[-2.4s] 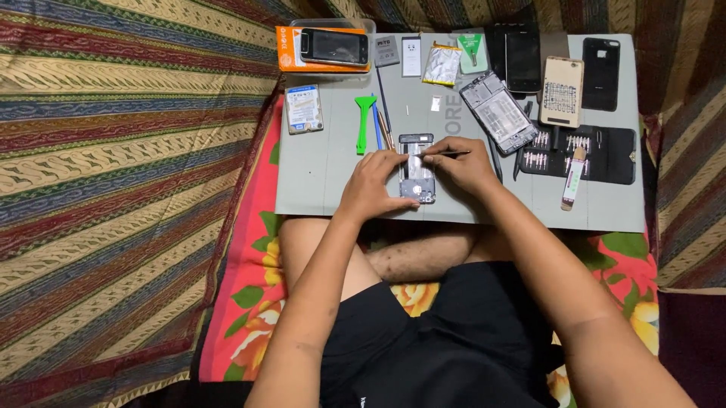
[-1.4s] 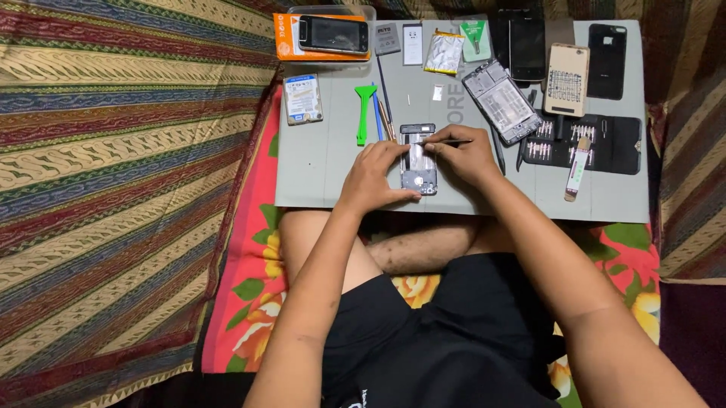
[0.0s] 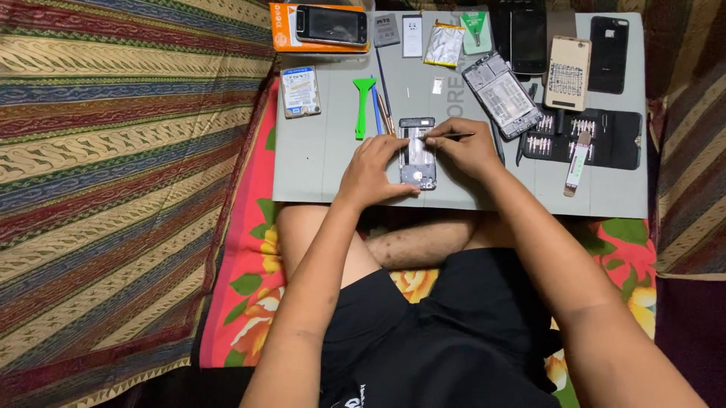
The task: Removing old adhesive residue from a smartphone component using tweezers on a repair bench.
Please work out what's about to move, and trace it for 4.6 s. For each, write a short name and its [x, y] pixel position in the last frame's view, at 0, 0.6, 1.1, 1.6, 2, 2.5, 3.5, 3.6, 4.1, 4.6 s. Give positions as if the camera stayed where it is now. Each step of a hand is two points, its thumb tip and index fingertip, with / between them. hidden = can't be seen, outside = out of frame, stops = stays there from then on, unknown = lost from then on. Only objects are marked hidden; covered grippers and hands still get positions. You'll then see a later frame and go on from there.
right hand: [425, 143]/[429, 134] [427, 146]/[431, 137] [427, 152]/[430, 143] stops

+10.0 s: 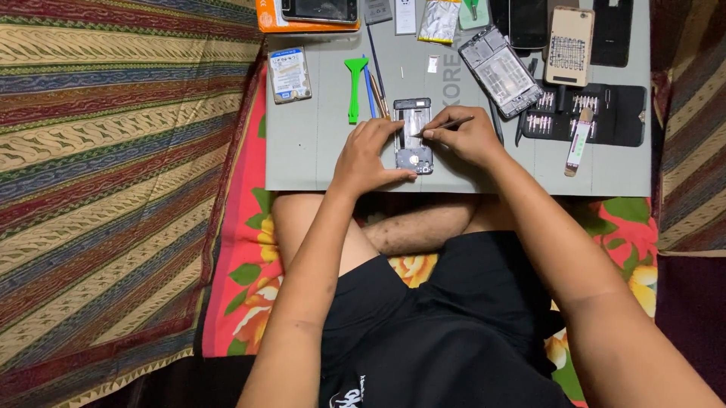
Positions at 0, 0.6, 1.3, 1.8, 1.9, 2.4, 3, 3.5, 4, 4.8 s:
metal tweezers: [446, 126] [446, 127] [448, 126] [464, 117] [463, 123] [448, 122] [446, 123] [451, 128] [443, 126] [437, 139]
right hand: [425, 136]/[428, 127] [425, 138]/[428, 129] [427, 136]/[431, 126] [445, 112]/[447, 109] [444, 111]/[446, 110] [439, 120]/[442, 106] [433, 123]/[442, 114] [432, 126]/[442, 124] [435, 127]/[441, 121] [423, 132]/[432, 132]

